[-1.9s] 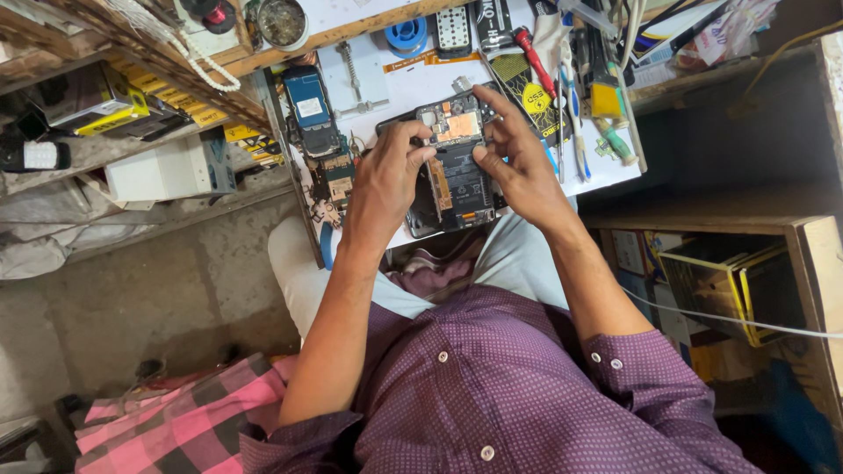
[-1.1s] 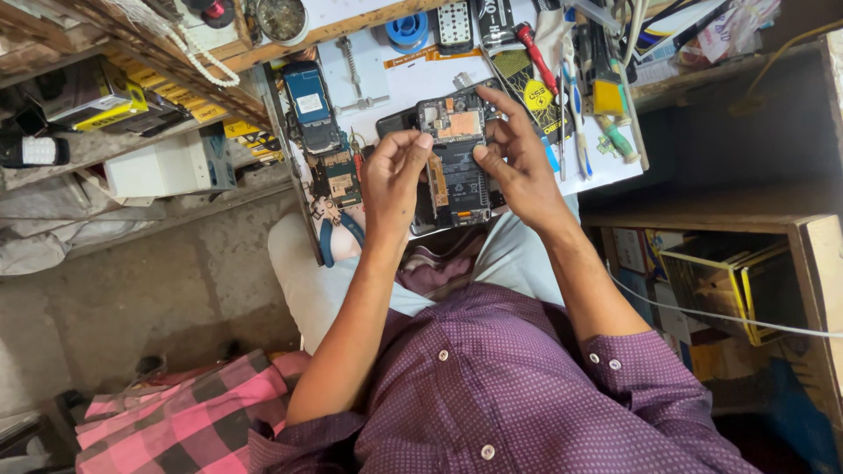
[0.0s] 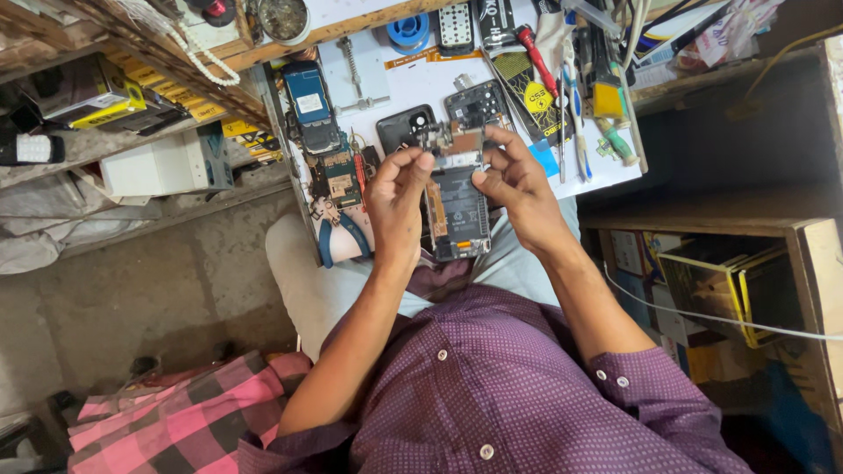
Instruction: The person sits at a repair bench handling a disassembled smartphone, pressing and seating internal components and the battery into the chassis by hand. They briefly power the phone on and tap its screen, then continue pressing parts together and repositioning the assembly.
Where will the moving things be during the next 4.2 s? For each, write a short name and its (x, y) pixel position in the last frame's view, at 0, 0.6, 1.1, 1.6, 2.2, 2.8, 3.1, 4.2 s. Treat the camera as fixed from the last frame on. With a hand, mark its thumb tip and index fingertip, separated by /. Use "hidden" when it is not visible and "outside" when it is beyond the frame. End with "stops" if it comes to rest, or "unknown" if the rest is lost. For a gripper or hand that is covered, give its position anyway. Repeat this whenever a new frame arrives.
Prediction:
opened smartphone chassis with battery: (456, 194) (467, 221) (487, 247) (490, 250) (489, 253) (488, 249) (489, 253) (496, 252)
phone motherboard with copper shield: (454, 140) (467, 179) (492, 210) (494, 213) (494, 216) (493, 211) (497, 217) (548, 204)
left hand: (424, 160)/(425, 155) (449, 195)/(448, 194) (473, 221)/(472, 213) (476, 225)/(475, 219) (478, 230)/(478, 223) (476, 225)/(475, 218) (477, 230)/(477, 223) (492, 249)/(484, 210)
right hand: (473, 174)/(476, 126) (484, 208)/(488, 172) (505, 235)/(510, 204) (515, 222)/(514, 205) (493, 211)/(492, 202) (511, 187)/(511, 190) (532, 211)/(534, 181) (562, 210)/(562, 193)

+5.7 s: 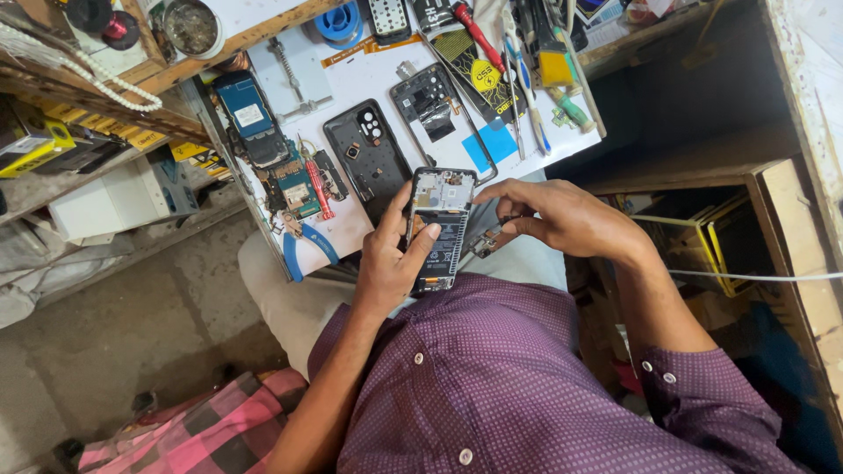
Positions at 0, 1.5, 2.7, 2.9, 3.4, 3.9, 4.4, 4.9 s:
opened smartphone chassis with battery: (439, 229) (424, 231) (408, 220) (397, 216) (408, 215) stops
phone motherboard with copper shield: (493, 240) (475, 152) (443, 128) (460, 131) (434, 191) (439, 195) stops
left hand: (433, 229)/(412, 181) (419, 228)/(390, 184) (401, 219)/(368, 181) (390, 212)/(356, 174) (400, 210)/(374, 170) stops
right hand: (507, 233)/(474, 194) (491, 175)/(493, 155) (452, 160)/(466, 119) (471, 144)/(486, 103) (470, 196)/(476, 199) stops

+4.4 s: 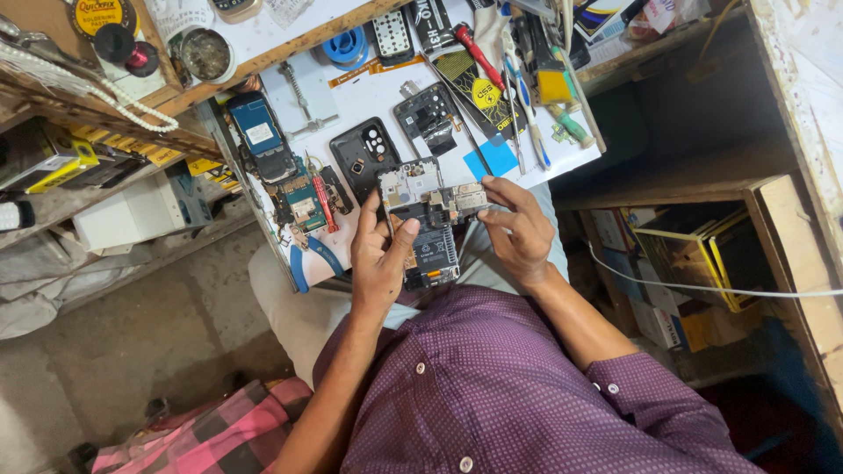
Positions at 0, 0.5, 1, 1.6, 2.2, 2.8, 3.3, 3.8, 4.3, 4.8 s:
opened smartphone chassis with battery: (419, 225) (419, 225) (419, 225) (419, 225) (420, 226) (434, 241) (439, 245) stops
phone motherboard with copper shield: (454, 203) (453, 203) (452, 203) (451, 202) (457, 203) (460, 172) (439, 198) stops
left hand: (413, 221)/(389, 180) (414, 221)/(391, 181) (414, 221)/(390, 182) (413, 221)/(392, 185) (416, 224)/(395, 186) (429, 235)/(415, 204) (434, 238)/(421, 207) (436, 239)/(424, 209) stops
right hand: (481, 207)/(488, 209) (482, 208)/(488, 211) (479, 210)/(487, 212) (479, 210)/(485, 211) (486, 208)/(493, 212) (481, 180)/(491, 152) (464, 202)/(466, 182) stops

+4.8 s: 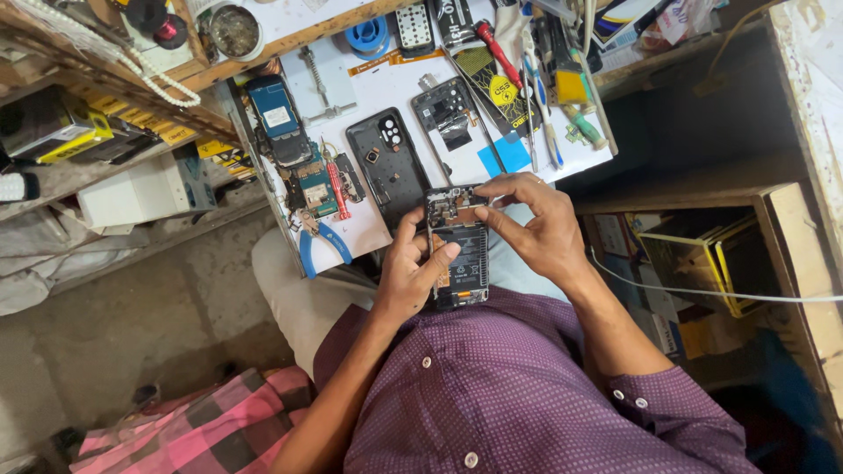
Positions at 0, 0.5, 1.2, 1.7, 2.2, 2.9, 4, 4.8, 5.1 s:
opened smartphone chassis with battery: (458, 249) (464, 257) (467, 257) (469, 256) (469, 258) (468, 257) (470, 256) (496, 241) (519, 244)
phone motherboard with copper shield: (457, 207) (460, 216) (460, 219) (462, 217) (462, 219) (462, 219) (463, 213) (492, 202) (520, 212)
left hand: (453, 246)/(437, 207) (448, 244)/(432, 196) (435, 221)/(438, 205) (437, 220)/(439, 199) (438, 220)/(442, 204) (439, 220)/(444, 202) (439, 215)/(446, 203) (476, 232)/(466, 184) (505, 236)/(500, 190)
right hand: (480, 213)/(482, 190) (480, 218)/(476, 193) (485, 207)/(479, 196) (493, 211)/(486, 197) (491, 215)/(483, 196) (490, 210)/(485, 199) (486, 209)/(477, 187) (524, 190)/(510, 174) (557, 197)/(542, 181)

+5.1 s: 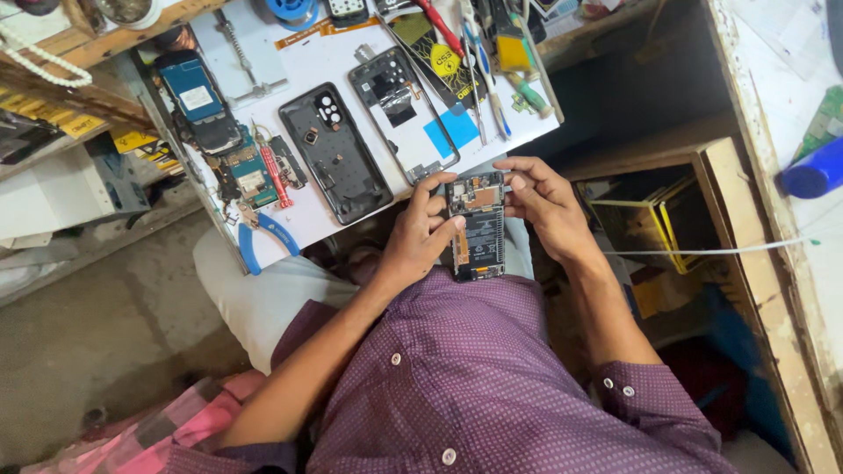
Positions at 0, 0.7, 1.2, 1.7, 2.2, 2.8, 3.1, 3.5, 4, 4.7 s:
opened smartphone chassis with battery: (477, 226) (472, 236) (472, 239) (466, 239) stops
phone motherboard with copper shield: (476, 194) (471, 203) (471, 207) (464, 206) (462, 209) (462, 214) (462, 218) (462, 219) (465, 217) (462, 209)
left hand: (462, 219)/(453, 172) (454, 227)/(449, 189) (444, 208)/(451, 191) (440, 206)/(448, 190) (439, 210)/(444, 194) (447, 213)/(446, 195) (448, 214)/(445, 190) (446, 213)/(448, 196) (451, 208)/(455, 190) (444, 213)/(442, 193)
right hand: (511, 174)/(495, 160) (485, 204)/(483, 179) (493, 200)/(489, 186) (487, 196)/(486, 182) (485, 202)/(485, 188) (485, 205)/(481, 191) (478, 205)/(478, 193) (481, 210)/(482, 188) (485, 205)/(486, 184) (486, 218)/(482, 188)

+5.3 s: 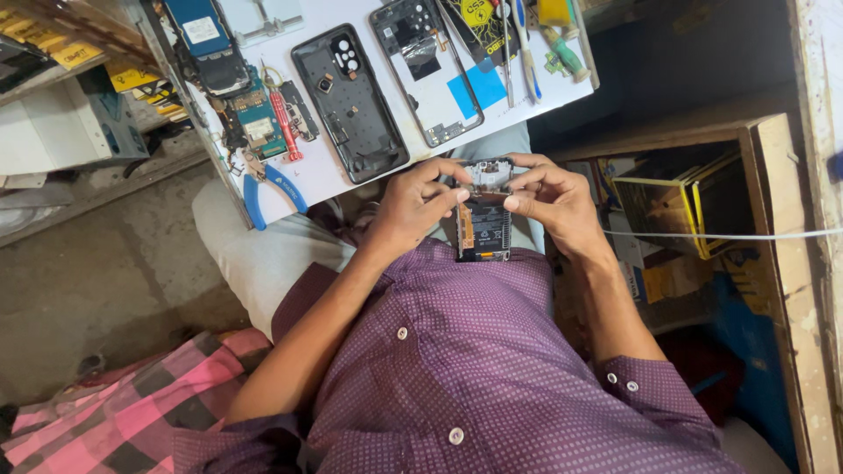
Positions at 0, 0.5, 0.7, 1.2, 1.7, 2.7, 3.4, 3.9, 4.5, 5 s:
opened smartphone chassis with battery: (483, 212) (482, 212) (481, 211) (483, 211) (484, 212) (483, 209) (469, 165) (385, 91) (378, 71) (370, 67)
phone motherboard with copper shield: (486, 192) (480, 199) (482, 198) (482, 190) (487, 181) (484, 177) (474, 117) (389, 38) (391, 20) (384, 16)
left hand: (467, 192)/(467, 177) (468, 204)/(471, 192) (467, 203)/(470, 189) (466, 201)/(471, 179) (465, 203)/(467, 174) (461, 203)/(461, 157) (449, 192)/(433, 127) (415, 177)/(351, 81) (386, 150)/(336, 62) (389, 152)/(348, 83)
right hand: (503, 201)/(505, 183) (482, 207)/(479, 189) (481, 205)/(480, 192) (485, 192)/(483, 184) (491, 176)/(488, 173) (486, 195)/(499, 141) (475, 164)/(508, 84) (383, 79)/outside (403, 44)/outside (405, 125)/(407, 123)

